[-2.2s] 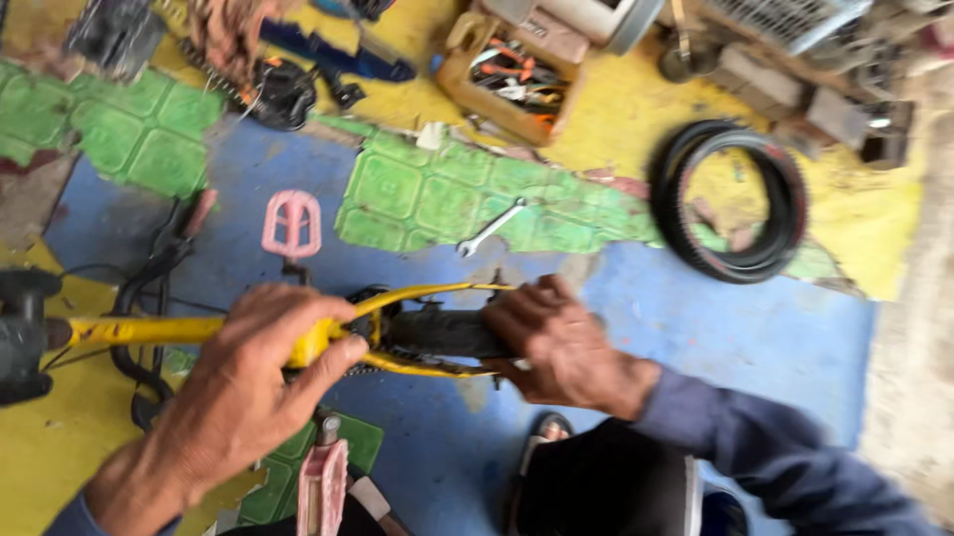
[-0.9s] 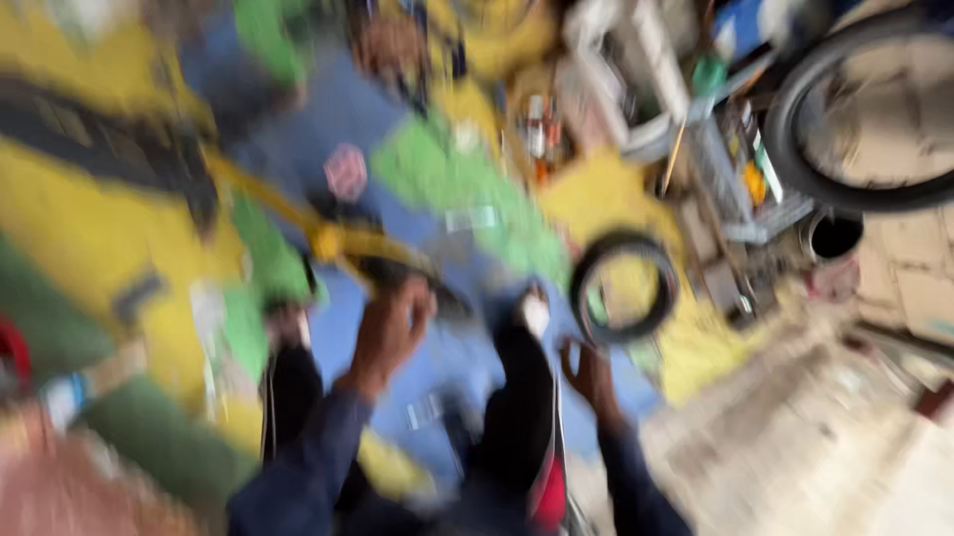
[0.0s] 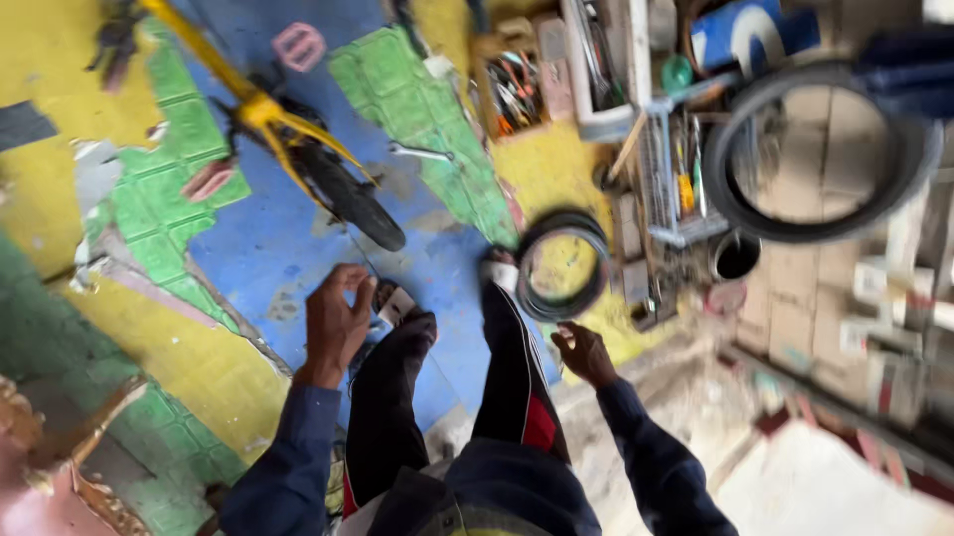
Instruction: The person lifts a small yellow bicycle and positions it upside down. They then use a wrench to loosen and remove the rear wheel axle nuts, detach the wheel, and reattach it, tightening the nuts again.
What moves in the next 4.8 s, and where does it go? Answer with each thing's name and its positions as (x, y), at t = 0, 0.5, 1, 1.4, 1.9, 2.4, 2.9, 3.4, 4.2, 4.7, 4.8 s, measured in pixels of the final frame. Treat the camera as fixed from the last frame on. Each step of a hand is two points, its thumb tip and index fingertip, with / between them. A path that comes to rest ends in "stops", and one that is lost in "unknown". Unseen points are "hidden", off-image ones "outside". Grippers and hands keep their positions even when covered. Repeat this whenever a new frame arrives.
small yellow bicycle: (265, 116) (265, 116) (265, 116) (301, 141) (303, 127) (296, 123) (298, 107) (306, 115) (296, 125) (297, 133) (298, 135)
left hand: (383, 265)/(370, 256) (360, 293)/(350, 292) (325, 228)/(313, 221) (316, 193)/(321, 190) (326, 196)/(324, 191) (340, 173)/(332, 163) (347, 152)/(329, 148) (344, 147)/(336, 139) (323, 163)/(323, 148) (316, 171)/(317, 156) (320, 171)/(320, 158)
right hand: (543, 324)/(552, 310) (478, 261)/(475, 246) (399, 247)/(394, 212) (376, 205)/(363, 185) (375, 183)/(373, 170) (377, 178)/(371, 164) (382, 154)/(376, 144) (376, 164)/(373, 162) (363, 182)/(356, 168) (364, 198)/(365, 194) (363, 199)/(363, 198)

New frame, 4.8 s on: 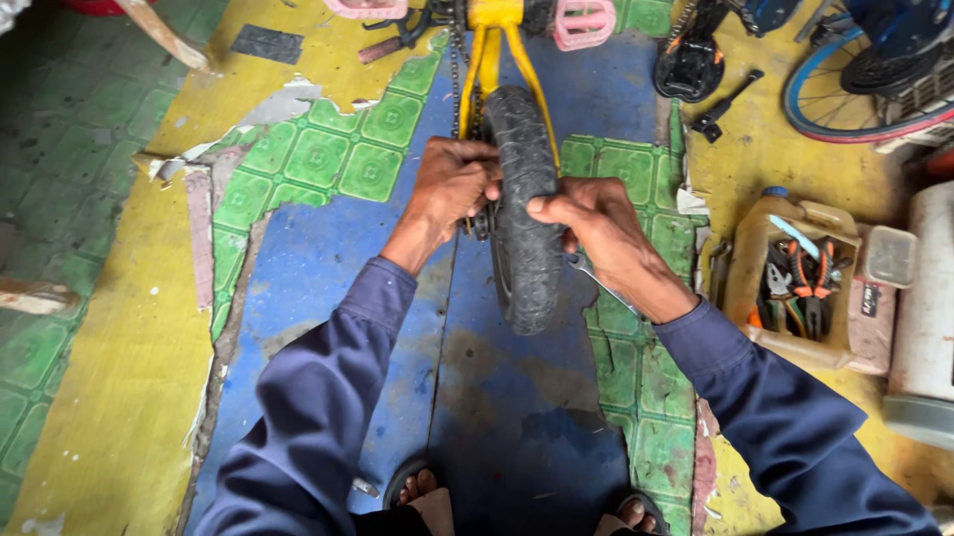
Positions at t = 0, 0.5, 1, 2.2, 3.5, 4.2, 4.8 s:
small yellow bicycle: (507, 104) (507, 102) (504, 100) (440, 120) (494, 102) (500, 103) (508, 99)
silver offset ring wrench: hidden hidden hidden hidden (644, 247) (605, 289) (609, 283)
left hand: (495, 169)/(507, 156) (442, 195)/(446, 199) (455, 230)/(459, 231) (417, 237)/(419, 232) (443, 231)/(448, 235) (453, 233)/(450, 233) (460, 226)/(469, 220)
right hand: (536, 205)/(533, 215) (548, 187)/(550, 209) (585, 206)/(578, 215) (762, 289)/(771, 289) (636, 240)/(637, 214) (607, 251)/(598, 273) (602, 229)/(579, 263)

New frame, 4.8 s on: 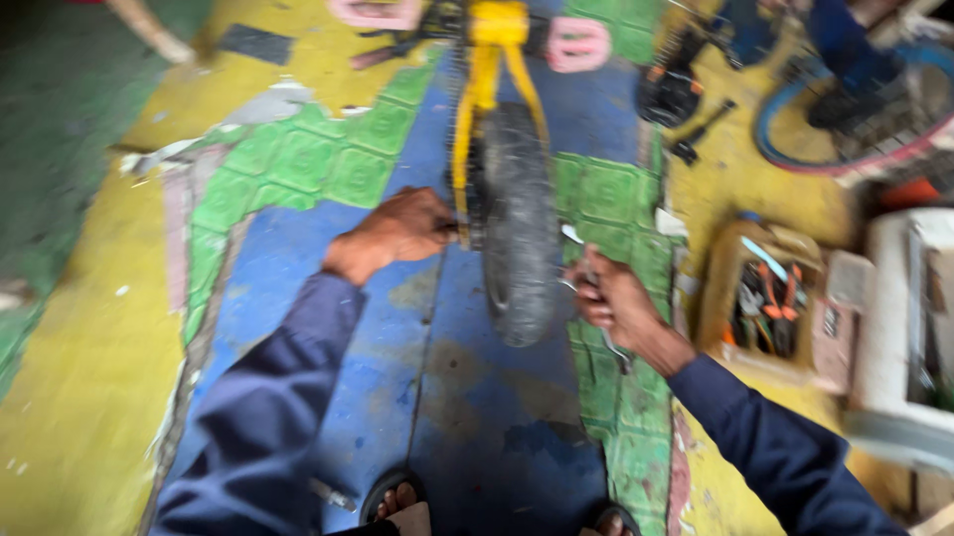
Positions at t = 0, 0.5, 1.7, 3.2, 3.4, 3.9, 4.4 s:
silver offset ring wrench: (596, 295) (604, 291) (608, 314) (596, 302) (594, 290) stops
left hand: (454, 234)/(462, 229) (467, 145)/(446, 129) (516, 175)/(504, 95) (518, 160)/(494, 96) (517, 161)/(493, 96) (520, 151)/(499, 99) (523, 156)/(500, 99)
right hand: (591, 243)/(568, 275) (577, 279)/(577, 276) (589, 309)/(598, 305) (599, 296)/(573, 309) (591, 301)/(569, 306) (587, 306)/(574, 314) (586, 302)/(588, 328)

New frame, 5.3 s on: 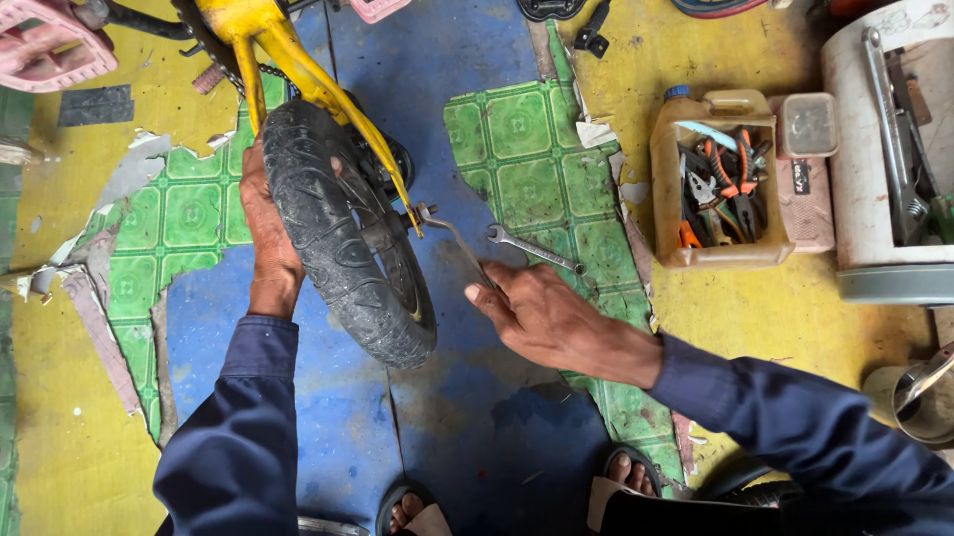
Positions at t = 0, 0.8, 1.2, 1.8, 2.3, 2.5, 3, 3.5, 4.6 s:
small yellow bicycle: (295, 119) (306, 121) (306, 110) (311, 102) (318, 102) (318, 102) (326, 102) stops
silver offset ring wrench: (480, 271) (466, 258) (505, 239) (487, 227) (475, 212) (481, 214) (502, 239) (507, 251) (522, 256)
left hand: (344, 163)/(319, 137) (340, 168)/(302, 125) (345, 157)/(298, 110) (353, 156)/(296, 102) (280, 205)/(288, 192) (317, 241)/(330, 250) (337, 243)/(343, 247) (339, 237)/(352, 241) (366, 232)/(355, 200)
right hand: (477, 290)/(483, 269) (463, 319)/(504, 223) (488, 241)/(502, 186) (455, 195)/(449, 214) (436, 201)/(436, 194) (440, 198)/(440, 191) (452, 194)/(431, 187) (456, 188)/(436, 172) (468, 166)/(477, 151)

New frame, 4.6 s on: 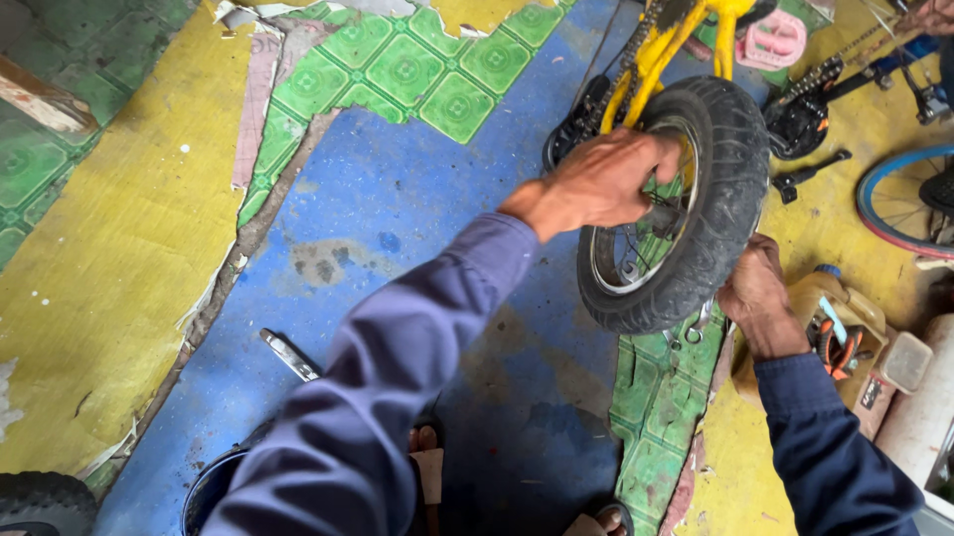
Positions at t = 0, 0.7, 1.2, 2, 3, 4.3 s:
silver offset ring wrench: (705, 310) (705, 302) (706, 302) (704, 284) (766, 301) (559, 228)
left hand: (640, 208)/(656, 179) (610, 241)/(611, 236) (613, 257)/(624, 242) (584, 190)/(579, 203) (579, 186)/(570, 200) (579, 212)/(584, 190)
right hand: (725, 216)/(740, 212) (724, 233)/(732, 215) (720, 215)/(724, 224) (686, 235)/(684, 217) (779, 278)/(780, 259) (552, 209)/(559, 183)

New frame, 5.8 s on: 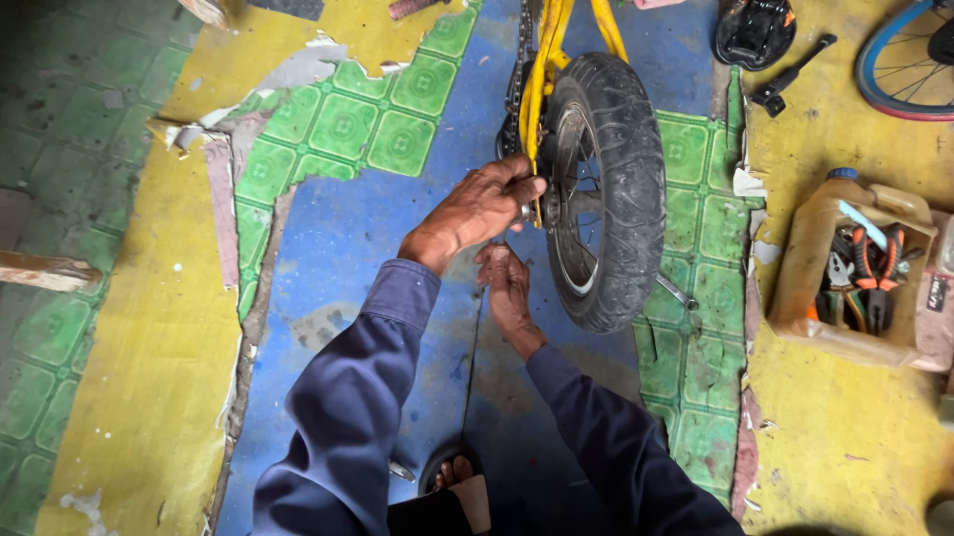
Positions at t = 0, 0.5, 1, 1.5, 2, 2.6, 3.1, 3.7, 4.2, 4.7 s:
small yellow bicycle: (581, 77) (580, 70) (584, 75) (591, 80) (594, 69) stops
silver offset ring wrench: (499, 250) (502, 248) (507, 253) (513, 259) (520, 265) (481, 100) (504, 247) (523, 254) (503, 283) (663, 292)
left hand: (544, 180)/(532, 191) (524, 131)/(522, 147) (542, 75)/(531, 101) (541, 80)/(535, 109) (559, 62)/(562, 70) (383, 64)/(385, 64) (520, 210)/(520, 191) (562, 229)/(540, 188) (559, 172)/(536, 191) (558, 159)/(526, 186)
right hand: (493, 222)/(468, 242) (495, 216)/(469, 246) (526, 227)/(463, 220) (522, 252)/(472, 240) (530, 268)/(501, 273) (515, 50)/(483, 28) (488, 211)/(479, 226) (504, 242)/(507, 236) (481, 267)/(487, 282) (641, 296)/(624, 290)

